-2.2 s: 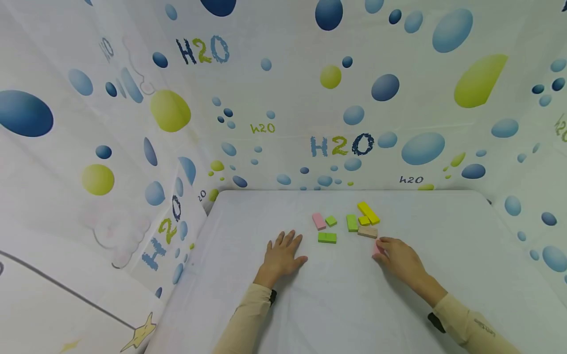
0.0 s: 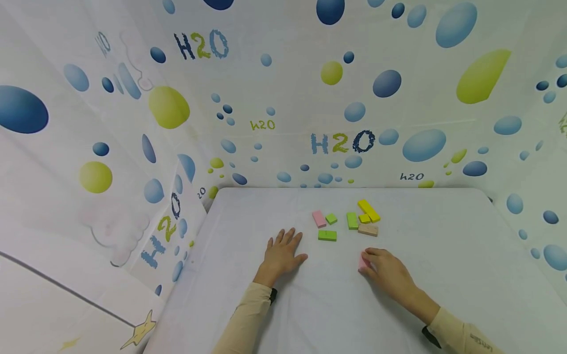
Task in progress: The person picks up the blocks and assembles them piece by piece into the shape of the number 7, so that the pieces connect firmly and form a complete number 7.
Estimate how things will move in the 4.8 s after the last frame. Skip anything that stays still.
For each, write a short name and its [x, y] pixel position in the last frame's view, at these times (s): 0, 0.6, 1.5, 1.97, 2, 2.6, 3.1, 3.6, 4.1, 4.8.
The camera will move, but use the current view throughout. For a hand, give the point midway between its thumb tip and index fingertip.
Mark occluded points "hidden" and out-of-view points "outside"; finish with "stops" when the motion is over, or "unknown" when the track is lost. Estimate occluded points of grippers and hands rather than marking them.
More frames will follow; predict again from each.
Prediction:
right hand: [355, 262] [352, 265] [347, 270] [346, 270] [346, 270] [348, 263] [353, 248] [357, 239] [357, 231] [358, 228]

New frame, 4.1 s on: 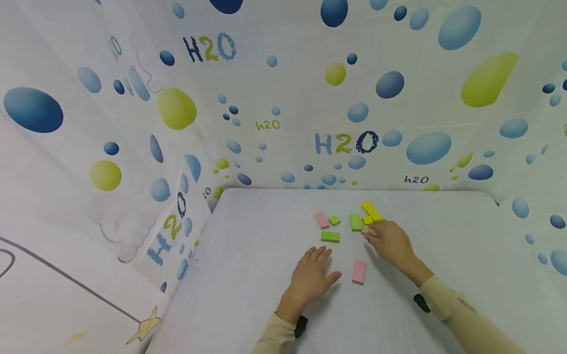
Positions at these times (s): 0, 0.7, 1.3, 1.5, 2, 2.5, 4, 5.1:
left hand: [327, 262] [337, 268] [347, 271] [349, 272] stops

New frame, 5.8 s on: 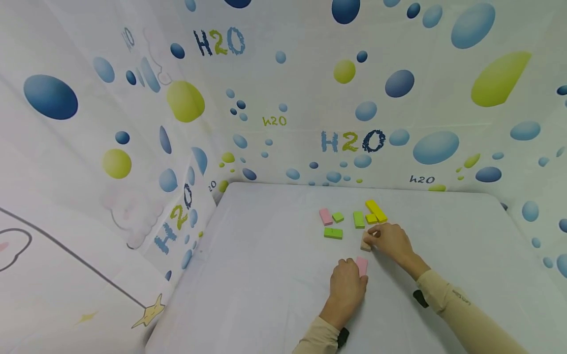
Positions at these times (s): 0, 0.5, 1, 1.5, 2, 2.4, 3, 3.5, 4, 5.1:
left hand: [352, 273] [352, 273] [352, 273] [352, 273] [352, 273] [352, 273] [352, 273] [352, 271] [350, 264] [352, 260]
right hand: [360, 235] [360, 236] [359, 239] [358, 241] [358, 242] [357, 243] [357, 244] [356, 244] [356, 244] [358, 223]

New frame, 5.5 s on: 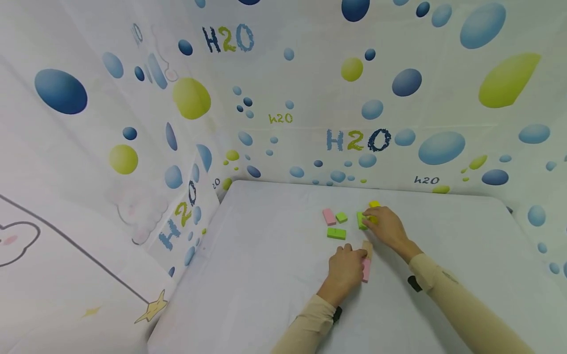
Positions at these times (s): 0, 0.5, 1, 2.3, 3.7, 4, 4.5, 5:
green rectangular block: [361, 220] [361, 221] [361, 220] [367, 223] [370, 229] stops
right hand: [356, 219] [355, 217] [355, 217] [360, 220] [363, 227] stops

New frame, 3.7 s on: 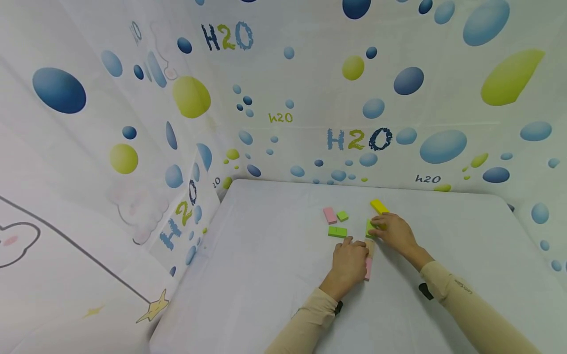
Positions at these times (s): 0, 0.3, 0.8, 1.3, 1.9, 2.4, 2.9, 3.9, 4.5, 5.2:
right hand: [364, 227] [363, 228] [363, 229] [364, 230] [364, 231] [367, 226] [374, 215] [377, 209] [374, 206] [369, 200]

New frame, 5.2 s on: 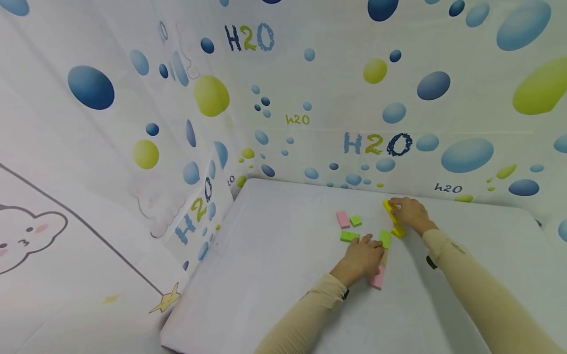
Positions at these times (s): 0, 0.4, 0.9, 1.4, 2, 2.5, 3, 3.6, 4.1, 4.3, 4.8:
long yellow block: [390, 209] [389, 211] [389, 215] [389, 217] [389, 219] [388, 220] [388, 220] [388, 221] [388, 223] stops
right hand: [384, 206] [382, 207] [383, 210] [383, 212] [382, 214] [381, 216] [381, 216] [381, 216] [380, 218] [380, 219] [380, 223]

